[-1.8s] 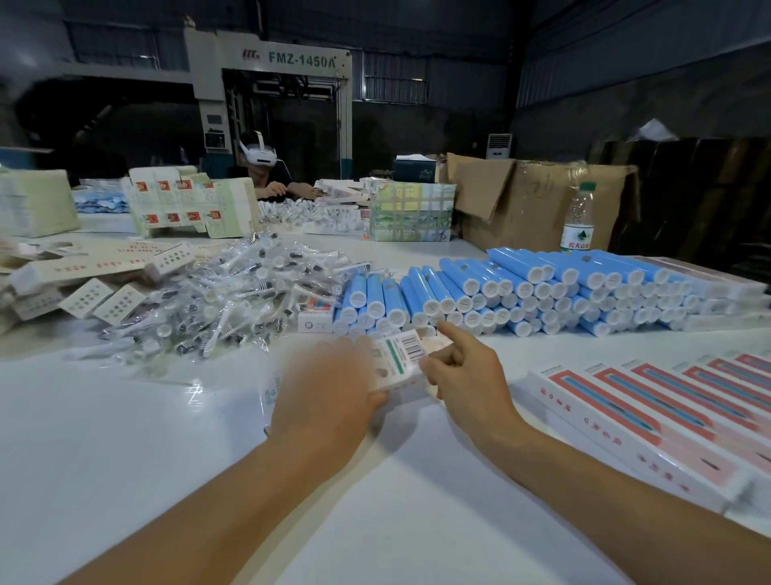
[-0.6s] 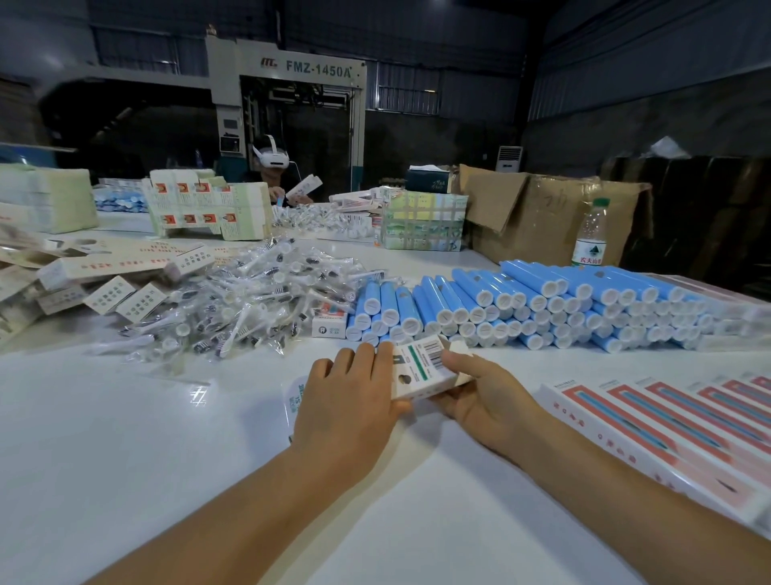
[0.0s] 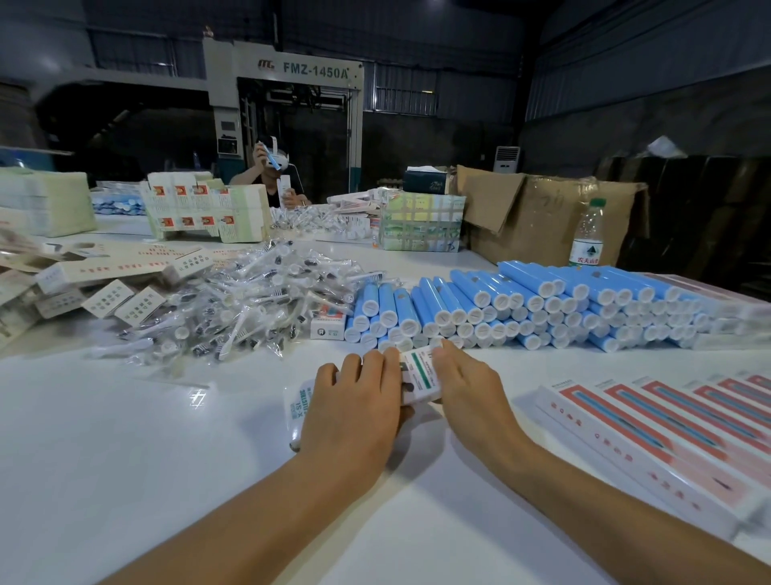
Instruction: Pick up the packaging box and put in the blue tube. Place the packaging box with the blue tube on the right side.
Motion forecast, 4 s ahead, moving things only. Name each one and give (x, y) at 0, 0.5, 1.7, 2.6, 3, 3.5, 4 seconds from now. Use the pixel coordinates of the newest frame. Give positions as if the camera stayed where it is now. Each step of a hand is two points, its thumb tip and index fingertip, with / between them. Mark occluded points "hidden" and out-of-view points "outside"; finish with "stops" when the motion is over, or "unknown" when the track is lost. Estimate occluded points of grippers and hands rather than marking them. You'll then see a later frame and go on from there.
white and pink packaging box: (376, 386) (380, 382) (377, 385) (354, 362) (419, 369) (643, 450) (614, 423)
left hand: (401, 412)/(375, 362) (393, 415)/(369, 357) (393, 428)/(370, 364) (339, 329)/(364, 332) (337, 324)/(358, 332) (350, 339)/(363, 344) (399, 410)/(408, 428)
right hand: (437, 347)/(422, 363) (445, 357)/(427, 352) (434, 360)/(428, 353) (360, 395)/(372, 332) (428, 392)/(418, 338) (646, 471)/(634, 418) (438, 364)/(434, 371)

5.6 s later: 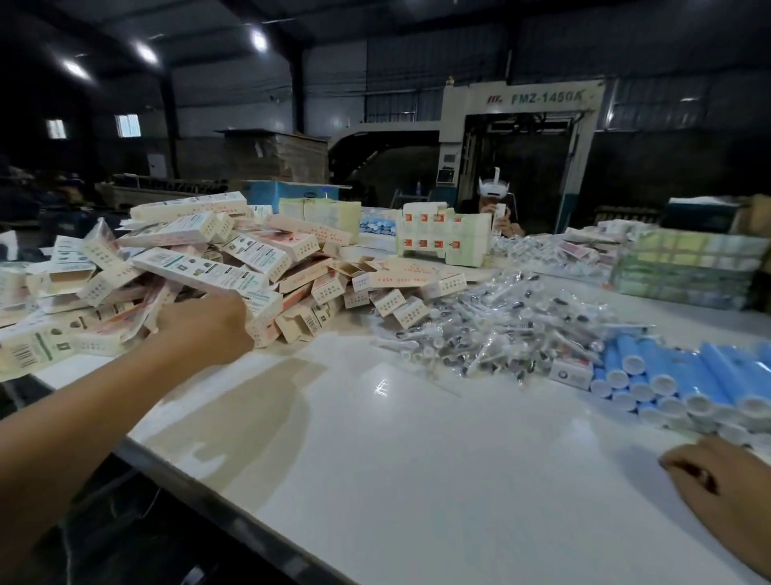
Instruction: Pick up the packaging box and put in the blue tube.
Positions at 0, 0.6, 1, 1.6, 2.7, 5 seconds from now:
white and pink packaging box: hidden (663, 470) (712, 522) (602, 439) (560, 436) hidden

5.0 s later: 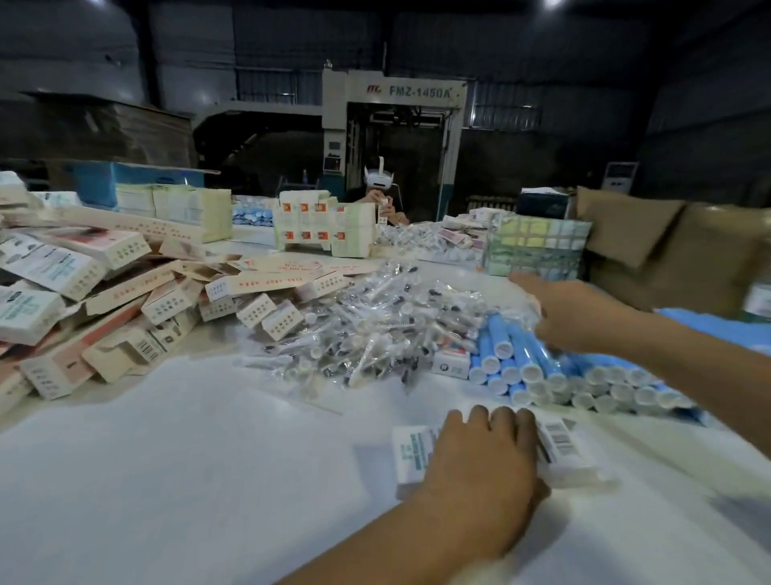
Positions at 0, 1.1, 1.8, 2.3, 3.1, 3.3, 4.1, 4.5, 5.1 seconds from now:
white and pink packaging box: hidden (501, 432) (491, 437) (486, 444) (498, 446) (498, 450) (499, 444) (494, 440) (491, 443)

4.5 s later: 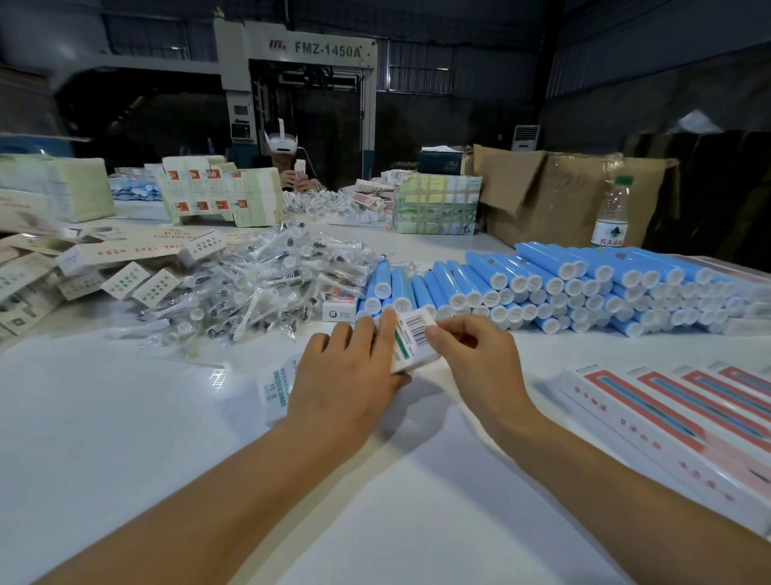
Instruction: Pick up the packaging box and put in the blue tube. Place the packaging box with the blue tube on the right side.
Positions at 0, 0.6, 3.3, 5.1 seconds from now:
white and pink packaging box: (355, 362) (351, 367) hidden (679, 437)

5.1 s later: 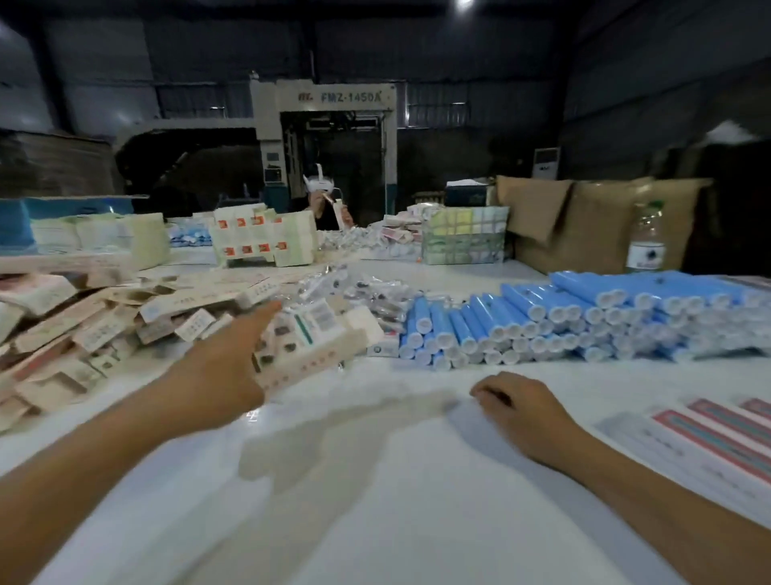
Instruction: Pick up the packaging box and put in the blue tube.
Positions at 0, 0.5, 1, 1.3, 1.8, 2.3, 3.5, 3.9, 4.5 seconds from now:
white and pink packaging box: (289, 350) (436, 413) (423, 414) (418, 413) (418, 410) (420, 400) hidden (415, 415) (424, 403)
blue tube: hidden hidden hidden (479, 326) (479, 313) (533, 353) hidden hidden hidden
wrapped toothbrush head: hidden hidden hidden hidden hidden hidden hidden (425, 295) (507, 369)
left hand: (273, 387)/(292, 293) (450, 421)/(450, 355) (467, 412)/(443, 361) (467, 415)/(441, 372) (459, 407)/(436, 365) (461, 397)/(433, 350) unknown
right hand: (480, 393)/(475, 407) (492, 389)/(486, 401) (498, 310)/(486, 308) (476, 304)/(478, 307) (467, 300)/(485, 261) (528, 340)/(582, 305) (377, 313)/(371, 309) (420, 271)/(419, 266) (515, 356)/(518, 356)

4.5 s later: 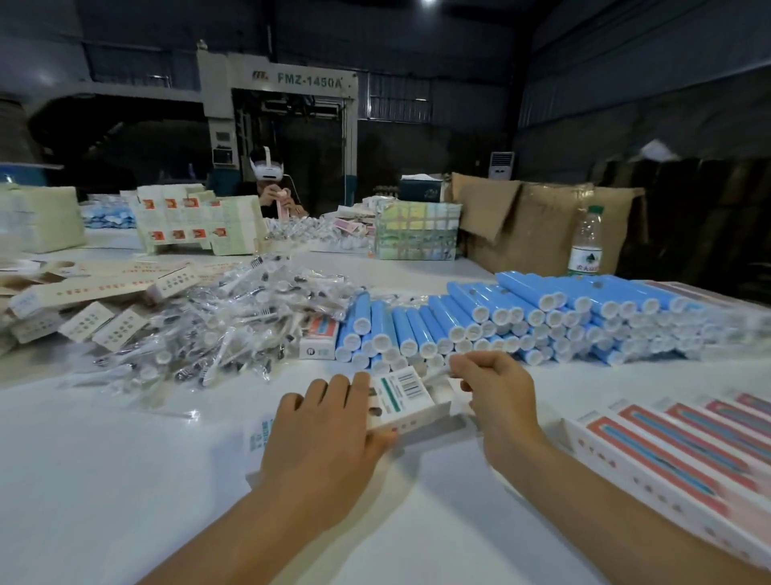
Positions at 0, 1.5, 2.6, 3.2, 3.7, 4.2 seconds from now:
right hand: (451, 360)/(455, 361) (418, 380)/(415, 361) (419, 379)/(406, 387) (431, 393)/(405, 381) (432, 388)/(409, 372) (422, 384)/(421, 391)

